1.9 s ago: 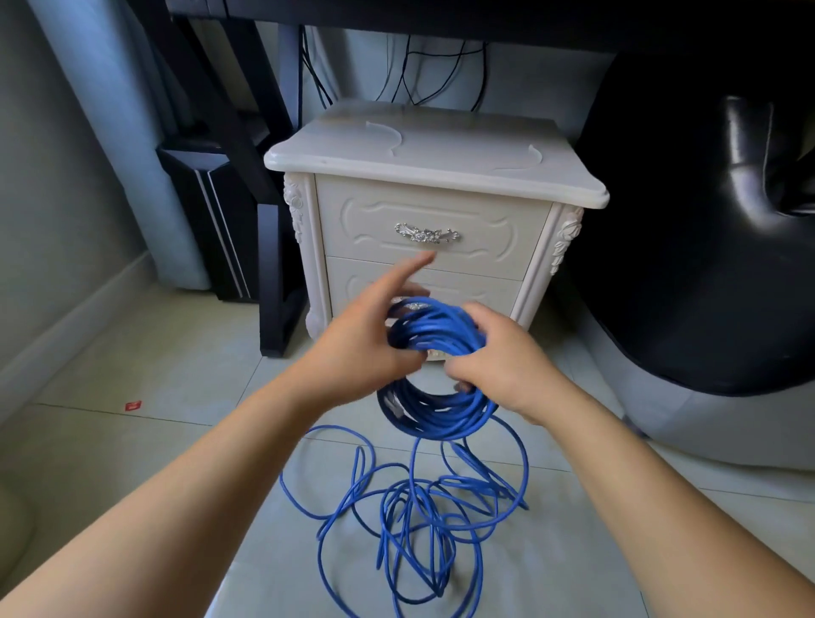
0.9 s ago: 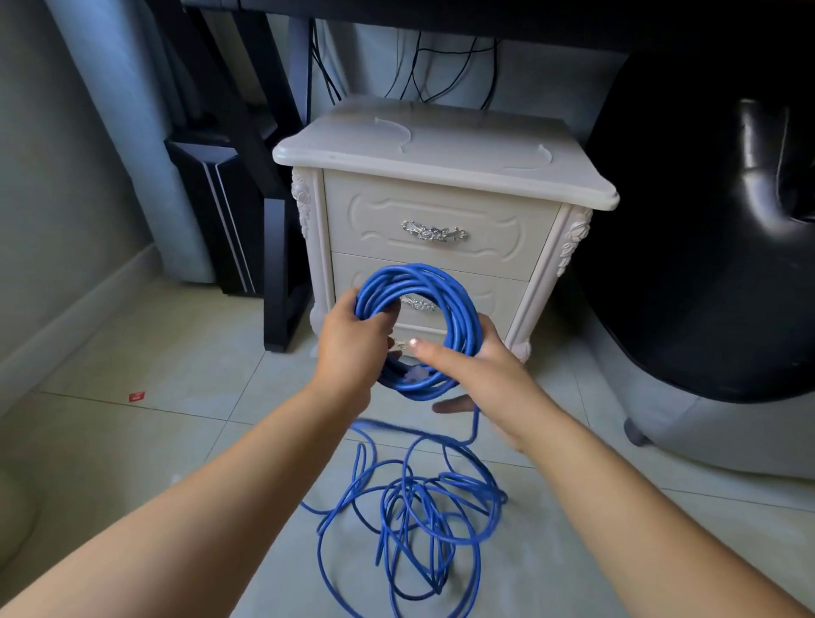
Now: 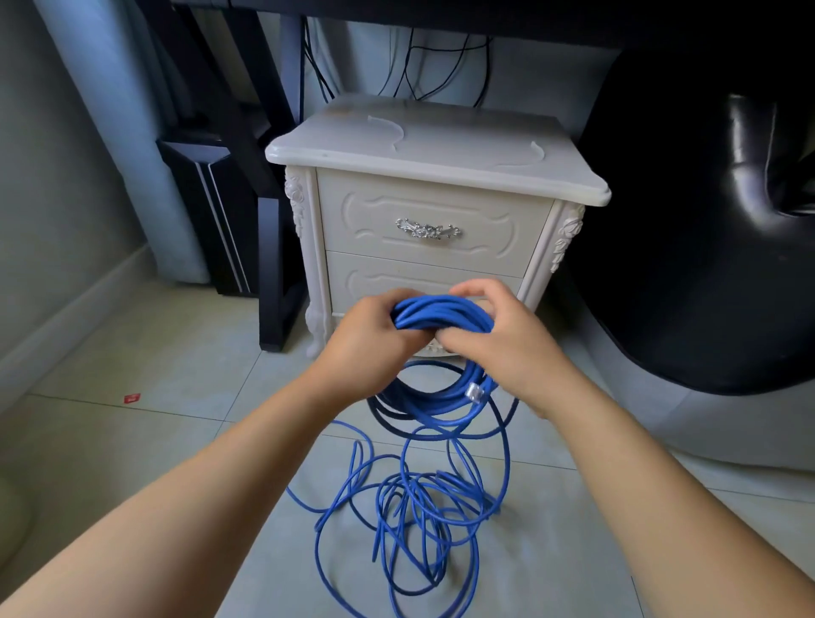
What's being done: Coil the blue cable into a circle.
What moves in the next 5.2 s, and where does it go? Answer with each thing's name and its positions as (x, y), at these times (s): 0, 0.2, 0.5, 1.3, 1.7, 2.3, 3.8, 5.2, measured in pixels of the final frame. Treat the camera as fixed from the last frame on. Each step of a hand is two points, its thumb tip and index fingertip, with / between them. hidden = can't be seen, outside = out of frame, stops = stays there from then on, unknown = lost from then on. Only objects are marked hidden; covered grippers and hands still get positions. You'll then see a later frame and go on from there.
blue cable: (436, 363) (422, 329) (415, 318) (445, 341) (442, 348) (446, 364) (428, 391) (426, 363)
left hand: (432, 324)/(444, 311) (404, 303)/(401, 300) (393, 299)/(393, 296) (369, 285)/(391, 299) (400, 326)/(426, 330) (406, 318)/(424, 270) (413, 355)/(408, 346) (428, 354)/(416, 303)
right hand: (437, 332)/(444, 299) (461, 284)/(433, 303) (428, 308)/(438, 283) (470, 330)/(461, 292) (465, 329)/(462, 283) (469, 344)/(444, 308) (408, 368)/(419, 337) (438, 340)/(442, 300)

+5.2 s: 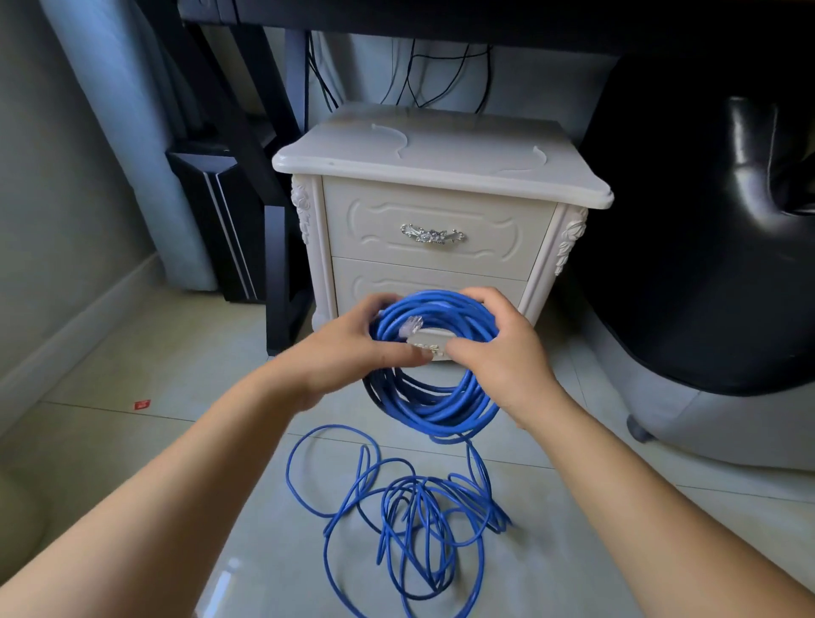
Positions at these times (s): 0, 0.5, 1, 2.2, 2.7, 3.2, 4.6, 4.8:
blue cable: (433, 366) (435, 381) (423, 324) (441, 351) (406, 338) (414, 333) (424, 345) (429, 355)
left hand: (435, 357)/(422, 308) (413, 346)/(415, 340) (401, 312)/(393, 314) (406, 339)/(411, 319) (373, 344)/(366, 333) (388, 347)/(382, 337) (407, 329)/(399, 321) (423, 346)/(409, 310)
right hand: (445, 344)/(448, 304) (419, 358)/(431, 308) (418, 344)/(438, 320) (434, 333)/(440, 305) (418, 333)/(418, 318) (420, 354)/(436, 325) (434, 357)/(444, 327) (448, 358)/(448, 326)

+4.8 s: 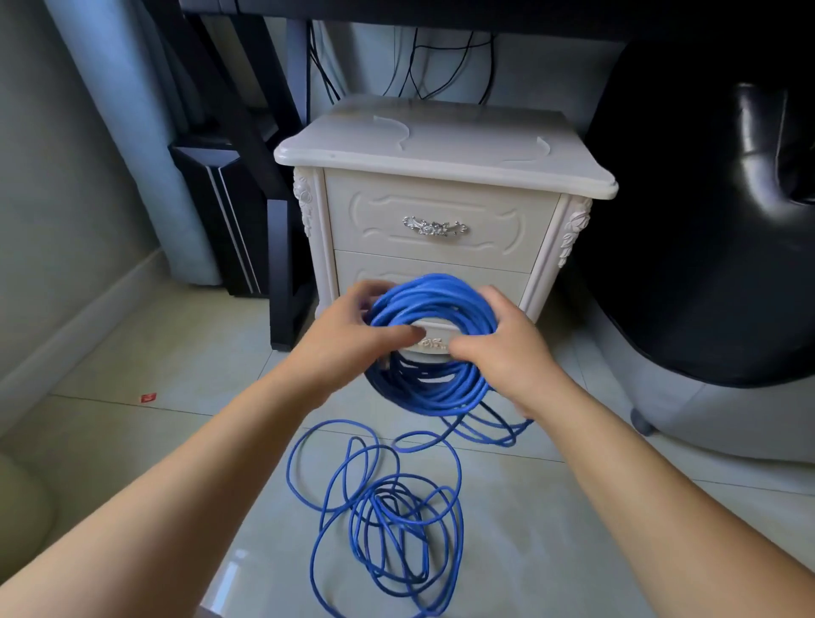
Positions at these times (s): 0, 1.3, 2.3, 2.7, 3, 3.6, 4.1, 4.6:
blue cable: (430, 345) (453, 307) (496, 317) (495, 346) (509, 316) (454, 371) (446, 383) (434, 370)
left hand: (424, 336)/(411, 301) (411, 271)/(436, 290) (393, 306)/(397, 313) (384, 292)/(401, 304) (380, 289)/(394, 303) (430, 340)/(443, 308) (443, 369)/(431, 321) (422, 337)/(414, 326)
right hand: (449, 348)/(449, 316) (478, 316)/(490, 302) (526, 321)/(526, 298) (526, 336)/(516, 312) (535, 331)/(523, 310) (487, 344)/(475, 325) (461, 358)/(444, 334) (443, 332)/(432, 301)

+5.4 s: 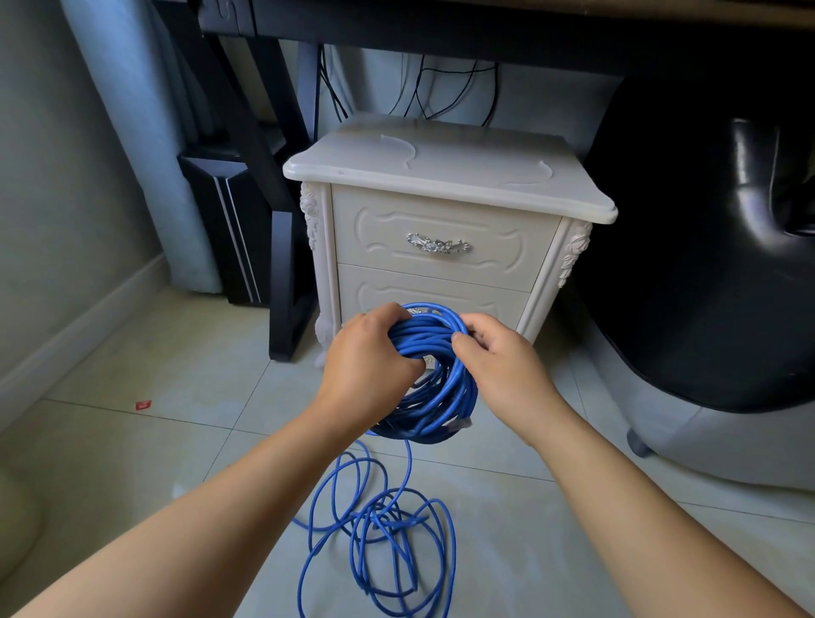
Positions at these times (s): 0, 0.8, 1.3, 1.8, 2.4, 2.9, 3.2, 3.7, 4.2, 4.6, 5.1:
blue cable: (429, 375) (388, 314) (406, 334) (424, 336) (429, 391) (437, 372) (428, 353) (445, 373) (508, 329) (520, 336) (497, 339)
left hand: (413, 355)/(415, 324) (361, 308)/(353, 293) (373, 324)/(370, 309) (413, 331)/(405, 314) (420, 386)/(453, 308) (416, 335)/(415, 330) (406, 338)/(397, 338) (434, 325)/(432, 353) (400, 368)/(407, 324) (406, 324)/(401, 350) (447, 354)/(466, 355)
right hand: (457, 336)/(439, 332) (487, 280)/(461, 280) (484, 277)/(426, 306) (433, 357)/(446, 337) (429, 386)/(421, 346) (454, 322)/(442, 348) (484, 290)/(429, 324) (472, 368)/(481, 360) (543, 328)/(530, 309) (548, 339)/(556, 329) (507, 336)/(518, 309)

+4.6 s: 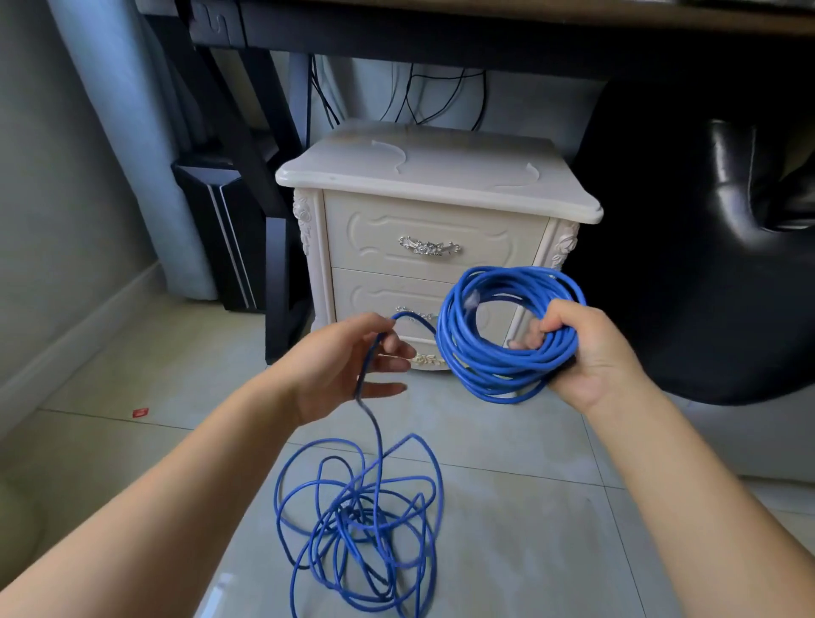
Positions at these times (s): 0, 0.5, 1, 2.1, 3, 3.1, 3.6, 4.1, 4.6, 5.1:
blue cable: (507, 334) (485, 337) (452, 351) (418, 342) (426, 389) (423, 377) (408, 337) (446, 354) (422, 389) (409, 347)
left hand: (397, 325)/(392, 350) (437, 352)/(454, 353) (448, 360)/(434, 344) (392, 326)/(395, 319) (409, 363)/(419, 339) (400, 348)/(406, 331) (379, 337)/(376, 333) (435, 360)/(406, 290) (407, 364)/(413, 343) (387, 343)/(381, 321)
right hand: (535, 337)/(542, 326) (495, 334)/(505, 308) (430, 347)/(456, 321) (429, 338)/(443, 318) (420, 373)/(432, 310) (421, 364)/(437, 314) (402, 336)/(432, 307) (461, 354)/(464, 324) (426, 378)/(420, 306) (407, 369)/(441, 308)

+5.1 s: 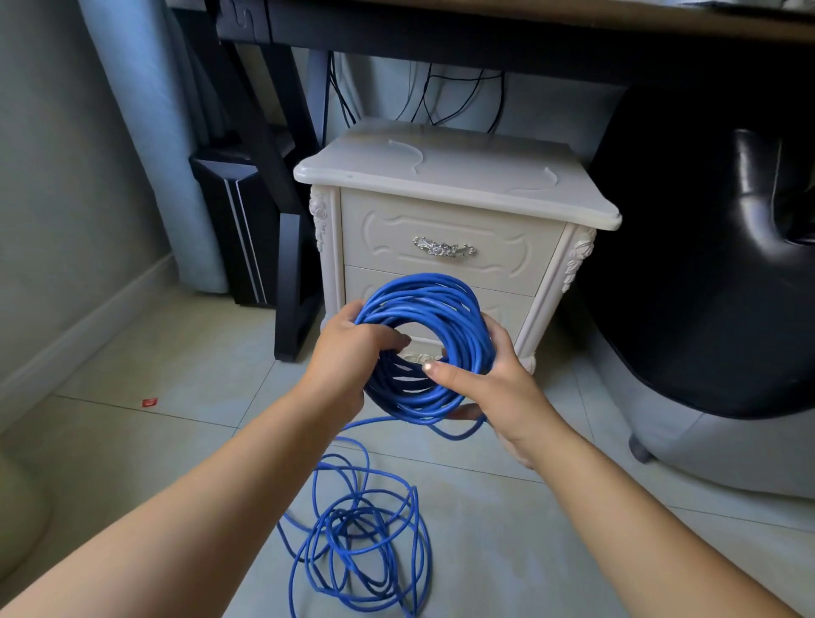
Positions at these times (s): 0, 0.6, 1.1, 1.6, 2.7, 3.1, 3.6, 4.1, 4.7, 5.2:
blue cable: (425, 348) (449, 356) (448, 377) (418, 333) (412, 379) (403, 351) (409, 318) (452, 339) (445, 387) (432, 341)
left hand: (403, 343)/(397, 321) (438, 369)/(425, 302) (425, 356)/(429, 332) (387, 333)/(385, 321) (410, 360)/(423, 323) (397, 332)/(404, 300) (388, 307)/(383, 289) (439, 340)/(430, 324) (437, 380)/(448, 338) (405, 331)/(401, 315)
right hand: (424, 370)/(458, 309) (463, 372)/(468, 338) (443, 376)/(460, 284) (426, 357)/(445, 333) (485, 317)/(452, 351) (481, 310)/(484, 338) (441, 318)/(441, 305) (466, 345)/(473, 331) (445, 383)/(444, 338) (440, 344)/(457, 310)

